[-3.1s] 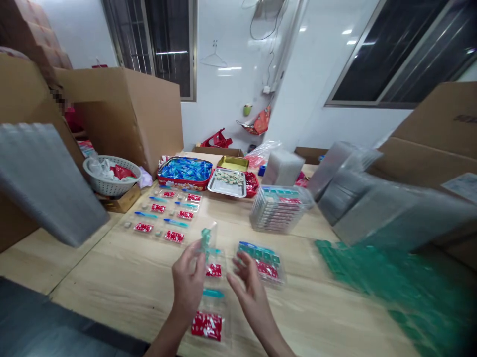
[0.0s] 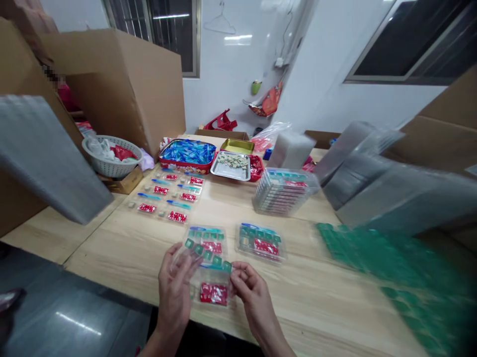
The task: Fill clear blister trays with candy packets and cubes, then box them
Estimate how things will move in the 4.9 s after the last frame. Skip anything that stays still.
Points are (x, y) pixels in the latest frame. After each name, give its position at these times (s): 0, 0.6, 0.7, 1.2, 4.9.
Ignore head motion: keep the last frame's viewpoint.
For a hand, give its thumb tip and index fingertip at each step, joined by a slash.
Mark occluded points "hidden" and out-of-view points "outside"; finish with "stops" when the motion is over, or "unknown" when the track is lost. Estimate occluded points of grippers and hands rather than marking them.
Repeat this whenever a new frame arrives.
clear tray with pen and red dice: (209, 288) (207, 283) (207, 286) (205, 239) (263, 223)
clear lid with green squares: (209, 257) (209, 274) (208, 276) (205, 232) (263, 216)
left hand: (191, 255)/(185, 244) (187, 273)/(188, 262) (186, 276)/(188, 264) (189, 233)/(189, 224) unknown
right hand: (231, 272)/(232, 268) (233, 281)/(232, 275) (232, 285)/(230, 279) (222, 242)/(223, 229) (420, 342)/(457, 331)

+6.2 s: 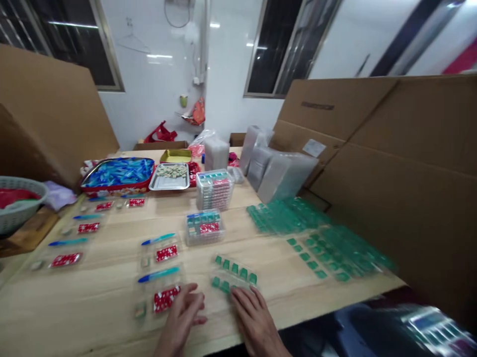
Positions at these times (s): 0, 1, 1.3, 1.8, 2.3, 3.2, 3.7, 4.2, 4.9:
clear tray with pen and red dice: (159, 294) (159, 294) (159, 294) (159, 294) (159, 294) (159, 294) (159, 294) (159, 294) (151, 249)
clear lid with green squares: (236, 269) (197, 250) (156, 256) (157, 241) (158, 240) (158, 240) (158, 240) (158, 240) hidden
clear lid with green squares: (230, 288) (233, 288) (233, 288) (233, 288) (233, 288) (248, 305) (183, 279) (159, 279) (153, 240)
left hand: (198, 290)/(195, 283) (184, 270)/(193, 260) (154, 271)/(155, 266) (134, 253)/(134, 246) (138, 256)/(138, 251) (261, 344)/(261, 301) (175, 290)/(164, 275) (138, 294)/(137, 285) (141, 256)/(133, 245)
right hand: (244, 317)/(230, 295) (220, 289)/(224, 268) (165, 285)/(168, 279) (170, 246)/(176, 239) (185, 279)/(184, 262) (273, 295)/(270, 287) (203, 298)/(203, 285) (177, 281)/(181, 276) (166, 247)/(171, 229)

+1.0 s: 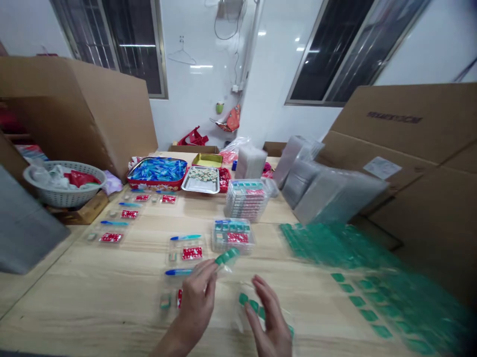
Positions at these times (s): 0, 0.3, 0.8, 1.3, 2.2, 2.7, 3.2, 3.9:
clear tray with pen and red dice: (175, 292) (175, 292) (175, 292) (175, 292) (175, 292) (175, 292) (175, 292) (181, 245)
clear lid with green squares: (226, 258) (186, 253) (185, 239) (186, 238) (186, 238) (186, 238) (186, 238) hidden
clear lid with green squares: (261, 311) (261, 311) (261, 311) (261, 311) (276, 335) (208, 283) (184, 276) (182, 237)
left hand: (212, 275)/(221, 267) (185, 267)/(184, 262) (164, 245)/(165, 239) (167, 249)/(167, 244) outside/(294, 337) (201, 292)/(190, 273) (165, 284)/(164, 276) (170, 249)/(165, 238)
right hand: (248, 306)/(253, 285) (193, 284)/(194, 278) (197, 246)/(203, 241) (209, 284)/(210, 266) (312, 335)/(308, 324) (229, 310)/(228, 296) (202, 283)/(205, 279) (194, 247)/(200, 230)

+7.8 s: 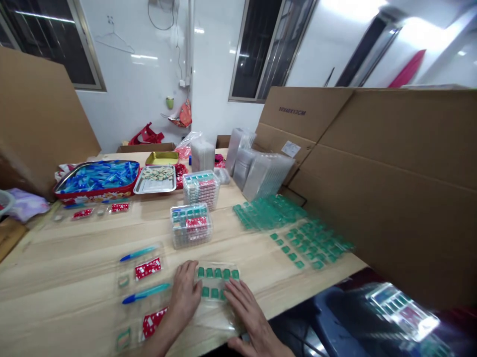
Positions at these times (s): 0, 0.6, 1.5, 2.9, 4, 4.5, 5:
clear lid with green squares: (218, 273) (211, 263) (137, 254) (138, 260) stops
clear lid with green squares: (216, 294) (224, 294) (224, 294) (185, 274) (149, 306) stops
left hand: (198, 281)/(201, 264) (219, 283)/(222, 264) (115, 270)/(111, 272) (183, 290)/(172, 267) (117, 334)/(115, 325) (119, 333)/(111, 316) (115, 323)/(122, 309)
right hand: (229, 334)/(224, 293) (228, 291)/(219, 283) (157, 255)/(161, 245) (212, 285)/(212, 276) (172, 305)/(170, 295) (173, 309)/(174, 289) (169, 309)/(169, 289)

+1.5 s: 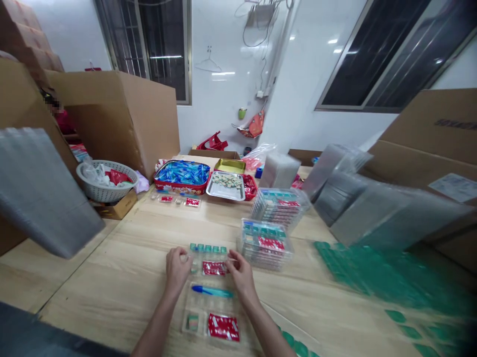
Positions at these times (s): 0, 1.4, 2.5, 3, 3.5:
clear lid with green squares: (297, 346) (259, 297) (213, 306) (213, 307) (211, 304)
left hand: (190, 256)/(187, 256) (266, 317)/(250, 282) (189, 315)/(185, 304) (189, 314)/(183, 295) (187, 303)/(191, 294)
right hand: (226, 260)/(228, 251) (296, 332)/(290, 319) (241, 322)/(237, 309) (241, 328)/(241, 305) (235, 323)/(234, 301)

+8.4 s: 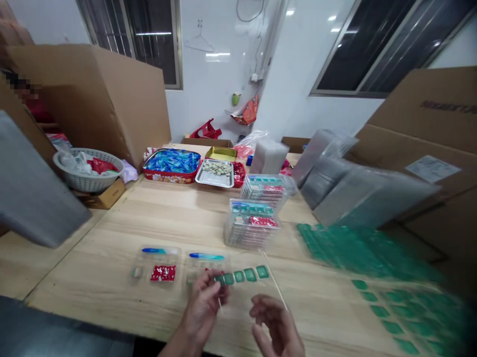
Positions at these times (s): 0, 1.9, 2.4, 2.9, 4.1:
clear tray with pen and red dice: (157, 267) (157, 267) (157, 267) (157, 267) (206, 270)
clear lid with green squares: (240, 277) hidden (207, 263) (207, 263) hidden
clear lid with green squares: hidden outside (261, 264) (155, 268) (206, 258)
right hand: (263, 312)/(265, 294) outside (305, 304)/(306, 311) unknown

